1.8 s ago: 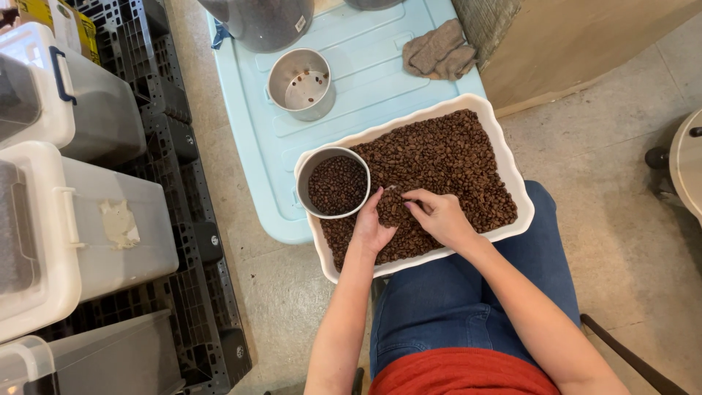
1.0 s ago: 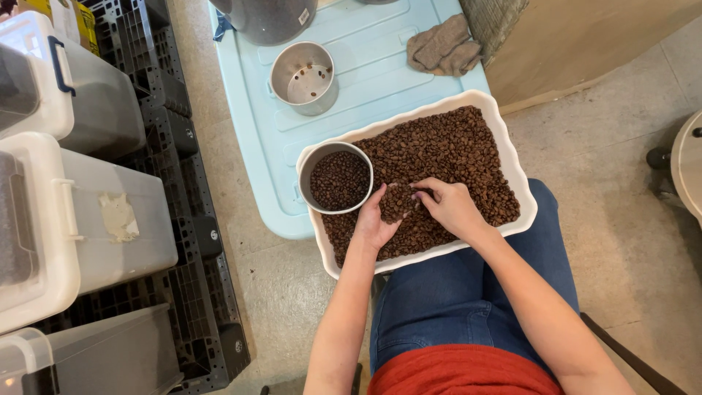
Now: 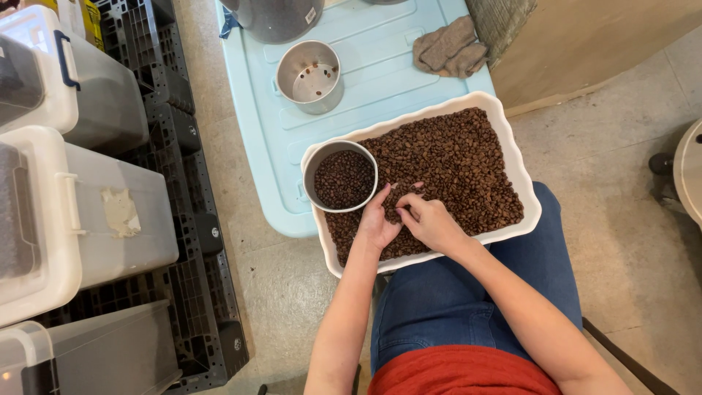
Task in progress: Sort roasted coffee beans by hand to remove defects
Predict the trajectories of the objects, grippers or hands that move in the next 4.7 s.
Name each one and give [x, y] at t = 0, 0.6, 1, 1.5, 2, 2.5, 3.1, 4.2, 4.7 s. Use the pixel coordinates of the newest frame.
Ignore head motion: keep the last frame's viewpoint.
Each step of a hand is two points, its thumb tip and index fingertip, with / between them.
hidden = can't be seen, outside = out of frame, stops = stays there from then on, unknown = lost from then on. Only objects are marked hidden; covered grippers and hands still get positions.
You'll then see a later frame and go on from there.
right hand: [404, 211]/[398, 209] [409, 207]/[399, 203] [404, 204]/[396, 201] [444, 191]/[432, 200] [419, 201]/[413, 197] [452, 191]/[443, 199] [426, 208]/[415, 202] [417, 214]/[406, 211] [413, 210]/[404, 204]

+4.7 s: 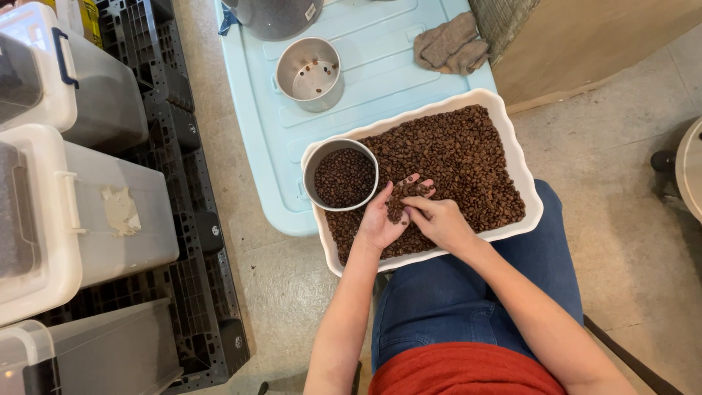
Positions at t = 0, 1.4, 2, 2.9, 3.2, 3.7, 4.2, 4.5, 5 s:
right hand: [414, 209]/[404, 204] [434, 205]/[422, 196] [415, 221]/[402, 211] [416, 218]/[403, 211] [408, 216]/[398, 211] [408, 217]/[402, 212] [412, 210]/[407, 209] [418, 214]/[411, 225] [403, 220]/[393, 218]

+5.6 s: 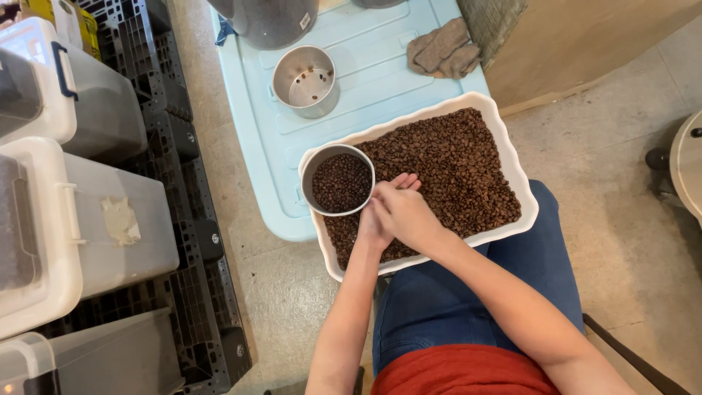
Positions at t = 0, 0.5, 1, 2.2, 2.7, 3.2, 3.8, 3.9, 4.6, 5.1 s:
left hand: [380, 182]/[405, 174] [389, 200]/[394, 185] [404, 216]/[410, 206] [400, 226]/[411, 209] [555, 228]/[576, 208] outside outside outside outside outside
right hand: [375, 202]/[375, 197] [344, 171]/[337, 157] [412, 189]/[405, 181] [438, 235]/[452, 232] [597, 222]/[600, 222] outside outside outside outside outside

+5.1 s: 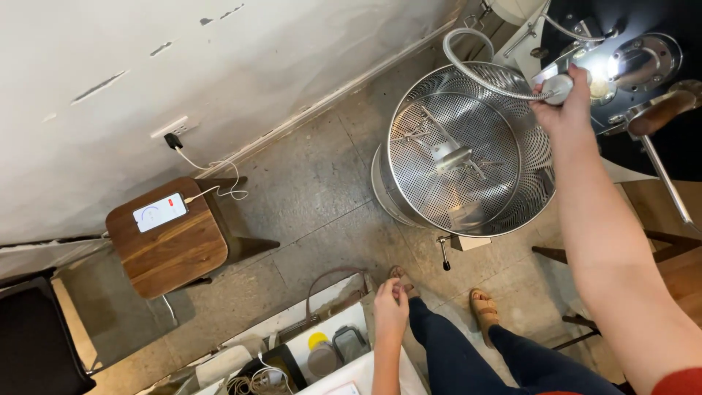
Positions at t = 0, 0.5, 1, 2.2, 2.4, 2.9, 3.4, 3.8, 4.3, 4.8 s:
gooseneck lamp: [556, 89] [575, 92] [577, 89] [580, 173] [580, 173] [580, 173] [580, 173] [580, 173] hidden hidden
left hand: [402, 291]/[400, 282] [408, 286]/[406, 279] [410, 285]/[408, 277] [398, 331]/[391, 337] [396, 345]/[389, 348] [443, 370]/[437, 369] [596, 368]/[600, 364] outside outside outside
right hand: [574, 66]/[560, 69] [591, 75]/[569, 80] [591, 76]/[568, 81] [428, 257]/[423, 256] [407, 325]/[404, 319] [481, 357]/[473, 348] [602, 317]/[595, 309] outside outside outside

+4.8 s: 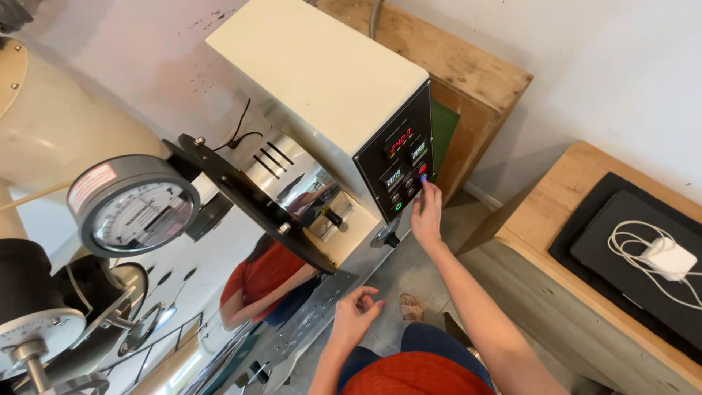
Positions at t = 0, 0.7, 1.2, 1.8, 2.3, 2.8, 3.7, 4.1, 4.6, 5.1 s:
left hand: [379, 305]/[377, 296] [359, 310]/[359, 307] outside outside outside outside outside outside outside outside
right hand: [418, 202]/[423, 179] [385, 218]/[390, 193] outside outside outside outside outside outside outside outside

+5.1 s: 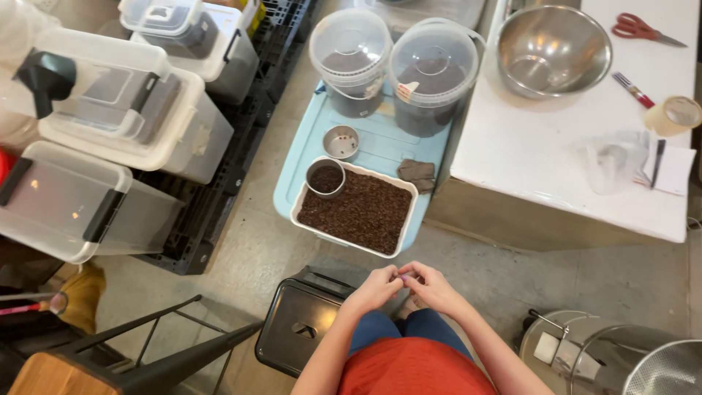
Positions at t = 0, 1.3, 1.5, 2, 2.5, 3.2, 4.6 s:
white tray of coffee beans: [355, 207] [355, 207] [355, 207] [363, 213] [367, 218] [370, 216] [364, 214]
left hand: [400, 282]/[400, 286] [416, 195]/[436, 195] [371, 213]/[390, 211] [315, 207]/[311, 212] [305, 202]/[308, 199] [305, 201]/[309, 203] [310, 199]/[312, 176]
right hand: [405, 280]/[399, 277] [486, 237]/[460, 207] [411, 244]/[407, 214] [349, 252]/[355, 251] [357, 254]/[357, 256] [365, 227]/[367, 222] [372, 223]/[383, 217]

